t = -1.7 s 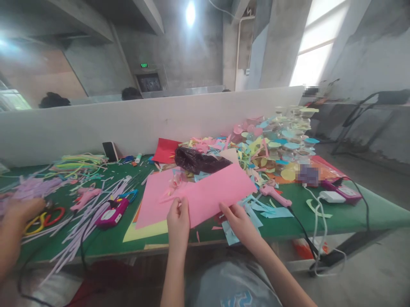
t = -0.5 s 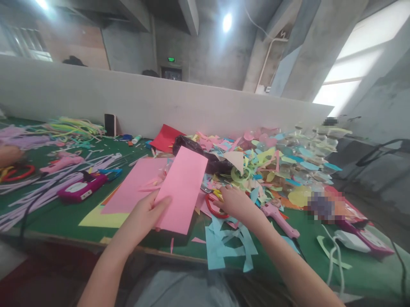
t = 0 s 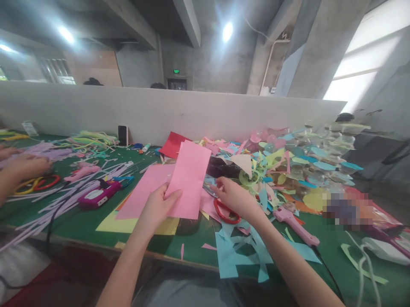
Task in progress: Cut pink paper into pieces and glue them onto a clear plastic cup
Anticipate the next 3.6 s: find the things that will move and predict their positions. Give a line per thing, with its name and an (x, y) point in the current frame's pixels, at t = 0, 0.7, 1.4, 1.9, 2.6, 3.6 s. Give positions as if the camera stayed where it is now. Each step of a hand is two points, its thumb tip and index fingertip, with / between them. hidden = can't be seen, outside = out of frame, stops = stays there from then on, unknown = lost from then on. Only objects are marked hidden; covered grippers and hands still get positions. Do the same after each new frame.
pink paper sheet: (188, 180) (210, 172) (210, 171) (208, 177) (188, 150) (174, 142)
red and yellow scissors: (222, 205) (219, 209) (219, 209) (219, 209) (220, 200) (219, 190)
left hand: (183, 189)/(181, 186) (191, 198)/(189, 200) (199, 193)/(199, 186) (185, 173)/(187, 179) (175, 157)/(174, 163) (163, 155)/(161, 165)
right hand: (212, 188)/(214, 188) (200, 182)/(198, 180) (213, 184)/(211, 191) (225, 176)/(219, 179) (224, 193)/(228, 198) (220, 193)/(226, 194)

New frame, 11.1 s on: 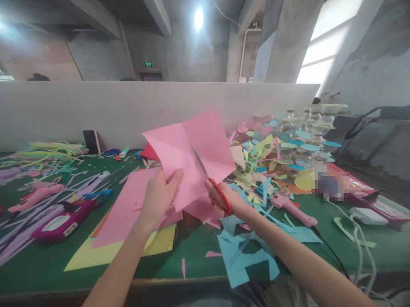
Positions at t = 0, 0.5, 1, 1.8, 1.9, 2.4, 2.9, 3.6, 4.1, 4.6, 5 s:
pink paper sheet: (191, 159) (190, 164) (183, 172) (184, 182) (183, 183) (181, 186) (183, 190) (185, 194) (161, 187) (162, 191) (162, 192)
red and yellow scissors: hidden (213, 184) (210, 188) (211, 186) (211, 186) (211, 188) (212, 188) (212, 188) (212, 192) (210, 194) (210, 189)
left hand: (182, 172)/(175, 184) (181, 177)/(176, 185) (177, 189)/(172, 195) (182, 199)/(176, 203) (182, 199)/(176, 204) (182, 202)/(176, 208) (181, 206)/(174, 214) (187, 210)/(175, 225) (167, 201)/(165, 208) (162, 201)/(164, 204) (164, 202)/(164, 201)

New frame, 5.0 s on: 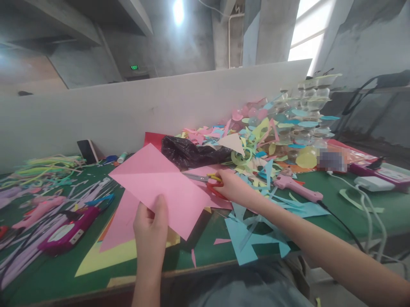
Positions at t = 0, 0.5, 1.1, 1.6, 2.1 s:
pink paper sheet: (161, 187) (177, 188) (195, 212) (199, 185) (181, 148)
red and yellow scissors: (210, 180) (218, 181) (232, 183) (232, 183) (211, 190)
left hand: (164, 196)/(164, 196) (180, 197)/(177, 199) (162, 183)/(154, 169) (189, 173)/(180, 177) (169, 151)/(167, 153)
right hand: (210, 185)/(216, 185) (208, 169)/(201, 181) (199, 193)/(208, 201) (215, 162)/(211, 176) (214, 192)/(219, 189)

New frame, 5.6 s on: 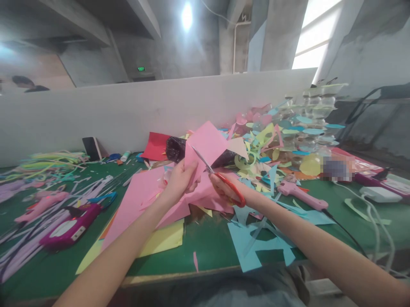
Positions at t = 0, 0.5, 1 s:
pink paper sheet: (204, 150) (206, 157) (200, 173)
left hand: (199, 160)/(195, 168) (205, 166)/(201, 172) (202, 162)/(197, 171)

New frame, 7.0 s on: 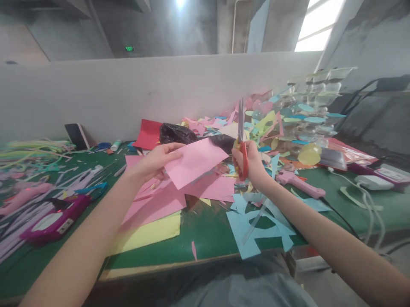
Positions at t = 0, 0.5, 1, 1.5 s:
pink paper sheet: (195, 162) (192, 159) (205, 159) (210, 159)
left hand: (185, 155)/(185, 149) (178, 152)/(180, 145) (193, 160)/(190, 158) (201, 165)/(197, 164)

